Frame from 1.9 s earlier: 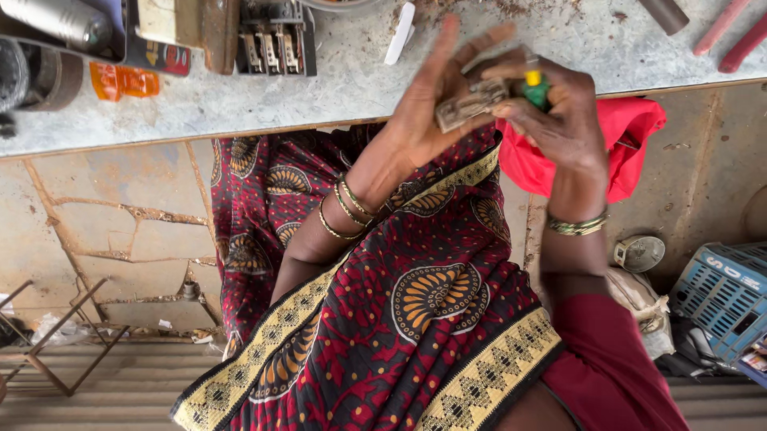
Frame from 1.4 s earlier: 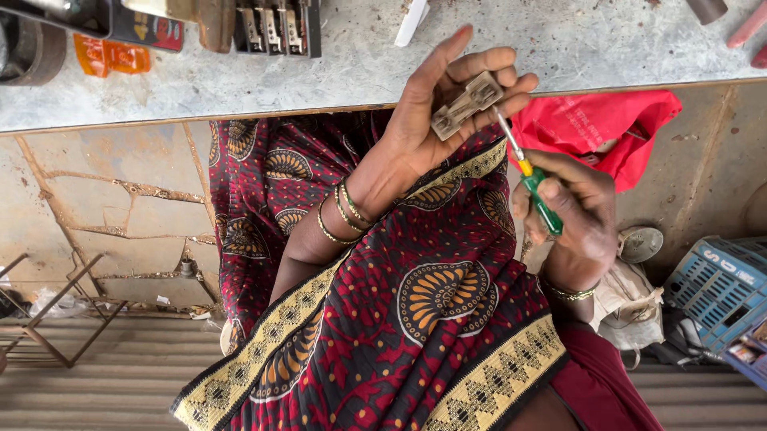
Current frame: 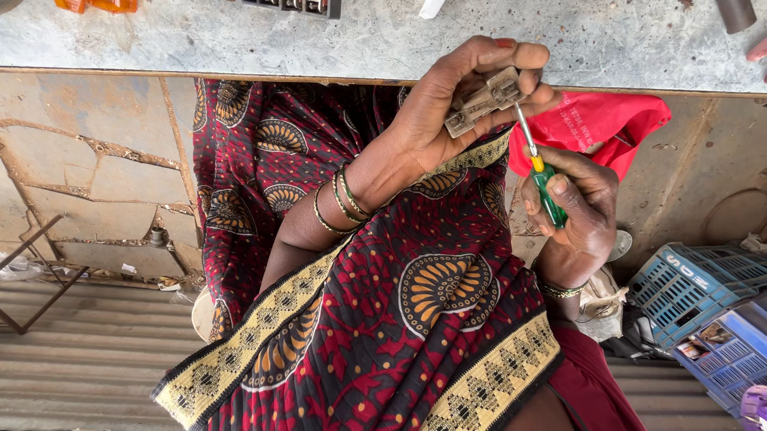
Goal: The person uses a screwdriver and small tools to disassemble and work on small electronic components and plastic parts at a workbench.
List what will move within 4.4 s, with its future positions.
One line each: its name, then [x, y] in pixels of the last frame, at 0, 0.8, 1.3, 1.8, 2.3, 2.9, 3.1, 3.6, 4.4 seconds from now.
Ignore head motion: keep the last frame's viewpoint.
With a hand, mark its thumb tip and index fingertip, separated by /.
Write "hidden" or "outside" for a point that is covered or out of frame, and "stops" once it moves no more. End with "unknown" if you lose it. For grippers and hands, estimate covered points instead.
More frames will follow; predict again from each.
small brownish ceramic fuse holder: [484, 102] [489, 103] [489, 103] [488, 111] [490, 116] [493, 83] [489, 57] [486, 46] [489, 54]
green and yellow screwdriver: [537, 163] [541, 160] [542, 157] [539, 164] [537, 169] [540, 143] [539, 121] [548, 116] [540, 118]
left hand: [495, 45]/[538, 61] [510, 64]/[550, 48] [506, 61]/[541, 55] [510, 68]/[554, 63] [527, 81]/[554, 84] [531, 38]/[563, 35] [522, 9]/[549, 8] outside/[545, 2] [522, 4]/[551, 6]
right hand: [564, 183]/[539, 151] [568, 180]/[542, 151] [560, 180]/[545, 146] [557, 187]/[546, 151] [548, 192]/[544, 159] [549, 160]/[543, 130] [564, 134]/[527, 112] [573, 129]/[534, 107] [565, 131]/[530, 108]

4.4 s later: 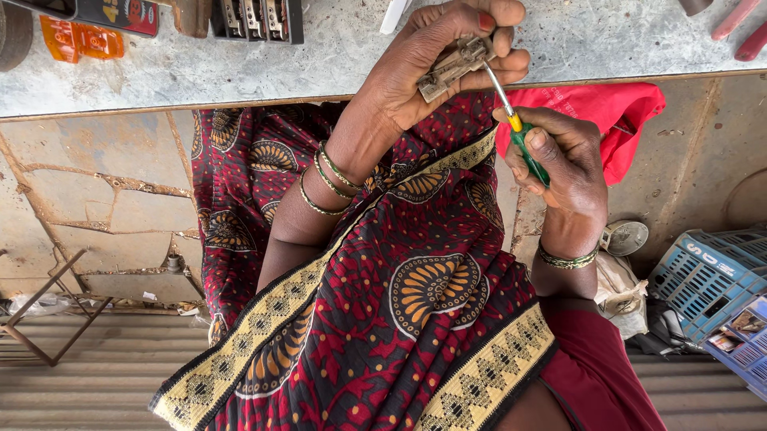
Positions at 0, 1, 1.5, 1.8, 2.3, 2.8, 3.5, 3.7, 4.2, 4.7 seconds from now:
small brownish ceramic fuse holder: [455, 67] [461, 47] outside outside outside outside outside stops
green and yellow screwdriver: [515, 122] [518, 104] [545, 47] [552, 44] [550, 31] [551, 35] stops
left hand: [479, 19]/[507, 18] [477, 5]/[487, 26] outside outside outside outside outside outside outside outside
right hand: [539, 133]/[506, 113] [534, 116]/[513, 99] [548, 69]/[553, 36] [553, 62]/[561, 30] [544, 48]/[559, 9] [547, 61]/[561, 27] [537, 64]/[557, 30] [540, 64]/[560, 30] [539, 69]/[560, 37] [547, 64]/[564, 31]

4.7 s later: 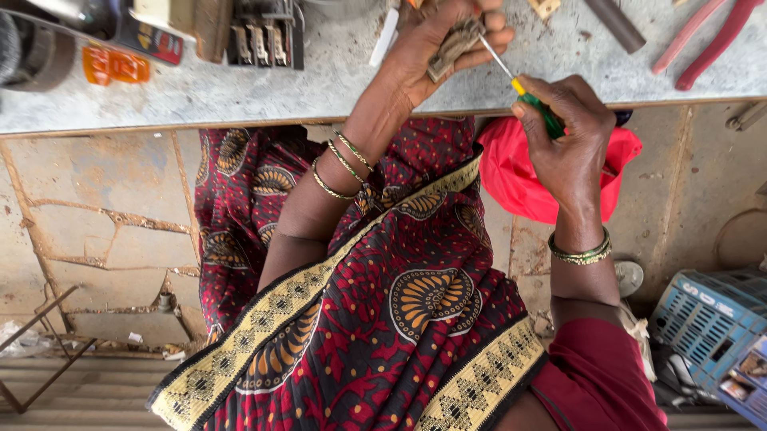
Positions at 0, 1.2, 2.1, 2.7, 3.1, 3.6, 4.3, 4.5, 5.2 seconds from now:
small brownish ceramic fuse holder: [455, 47] [465, 53] [471, 59] [462, 61] stops
green and yellow screwdriver: [518, 86] [609, 364] [559, 92] [513, 103] [516, 106] [514, 111] [524, 103] [514, 109] [512, 112]
left hand: [460, 4]/[482, 9] [478, 16]/[506, 15] [484, 25]/[511, 22] [478, 23]/[502, 20] [479, 24]/[504, 23] [476, 34]/[497, 37] [473, 27]/[496, 23] [477, 28]/[501, 25] [476, 32]/[498, 30]
right hand: [518, 105]/[528, 79] [716, 353]/[693, 329] [560, 121]/[551, 88] [518, 125]/[525, 101] [521, 127]/[529, 101] [520, 132]/[526, 109] [531, 118]/[515, 109] [528, 120]/[511, 114] [527, 123]/[505, 118]

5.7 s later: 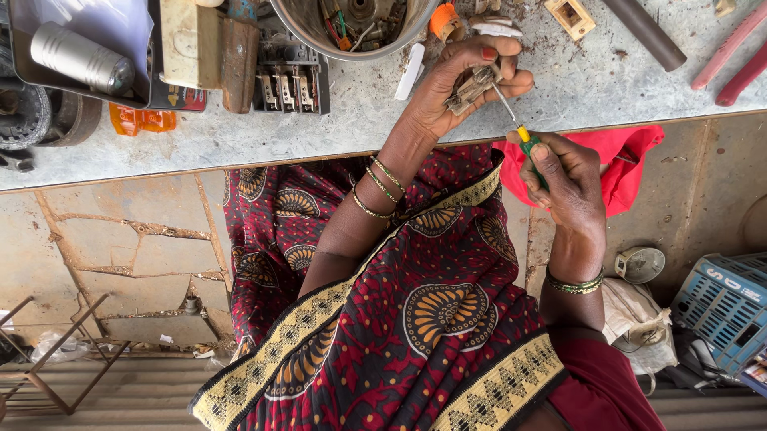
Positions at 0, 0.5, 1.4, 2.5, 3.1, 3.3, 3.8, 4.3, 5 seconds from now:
green and yellow screwdriver: [523, 134] [540, 131] [526, 122] [520, 133] [526, 137] [530, 137] [535, 132] [534, 122] [518, 142]
left hand: [484, 54]/[510, 49] [502, 63]/[522, 62] [493, 50]/[514, 47] [488, 48]/[509, 42] [497, 58]/[520, 55] [500, 59]/[525, 58] [495, 58]/[515, 64] [494, 53]/[514, 54] [485, 53]/[507, 45]
right hand: [539, 145]/[517, 136] [549, 147]/[540, 134] [527, 134]/[529, 120] [544, 137]/[509, 138] [552, 141]/[515, 146] [556, 141]/[522, 147] [544, 143]/[534, 134] [539, 138]/[543, 123] [541, 158]/[514, 142]

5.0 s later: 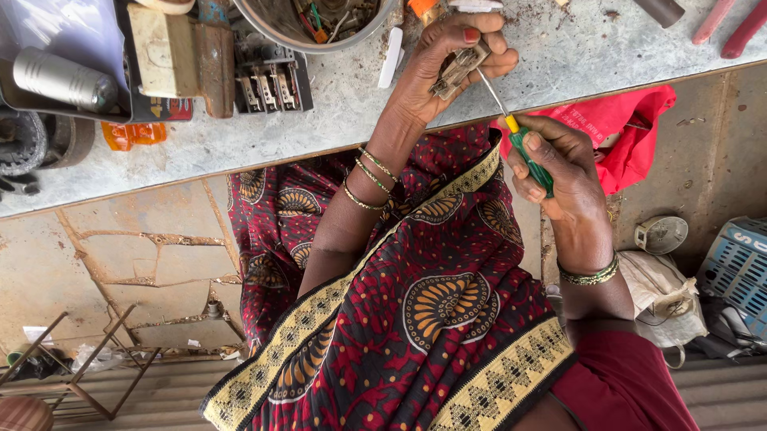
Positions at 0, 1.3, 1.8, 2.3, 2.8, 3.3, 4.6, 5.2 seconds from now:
small brownish ceramic fuse holder: [460, 68] [470, 74] [471, 73] [464, 71] [455, 67] [456, 74] [460, 75] [459, 99]
green and yellow screwdriver: [512, 123] [517, 125] [521, 122] [522, 115] [516, 123] [506, 125] [508, 129] [526, 153]
left hand: [471, 33]/[494, 23] [483, 42]/[504, 40] [484, 40]/[506, 40] [481, 36]/[501, 32] [466, 33]/[487, 23] [470, 42]/[490, 34] [473, 46]/[493, 42] [465, 56]/[489, 43]
right hand: [536, 137]/[509, 123] [542, 133]/[512, 128] [533, 136]/[523, 115] [524, 137]/[534, 108] [530, 140]/[513, 123] [521, 143]/[503, 122] [527, 143]/[503, 128] [543, 174]/[533, 142]

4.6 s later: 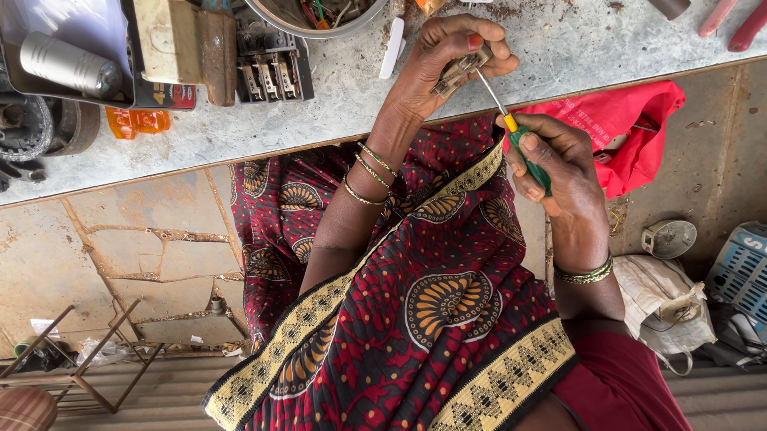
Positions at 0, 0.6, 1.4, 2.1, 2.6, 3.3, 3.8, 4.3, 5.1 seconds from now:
small brownish ceramic fuse holder: [463, 69] [461, 94] [464, 117] [465, 119] [467, 121] [460, 112] [454, 109] [450, 107] [440, 106]
green and yellow screwdriver: [511, 123] [528, 147] [529, 159] [528, 162] [531, 165] [537, 161] [532, 170] [527, 156] [508, 147]
left hand: [475, 40]/[496, 36] [467, 50]/[491, 37] [478, 74]/[504, 62] [476, 75]/[504, 66] [478, 76]/[507, 70] [467, 95]/[509, 88] [459, 89]/[502, 88] [456, 85]/[492, 82] [450, 67]/[480, 59]
right hand: [530, 137]/[506, 123] [546, 168]/[536, 137] [549, 182]/[537, 145] [551, 185]/[535, 150] [562, 184]/[536, 152] [570, 175]/[543, 155] [546, 188]/[544, 153] [540, 177]/[534, 145] [518, 168]/[521, 136]

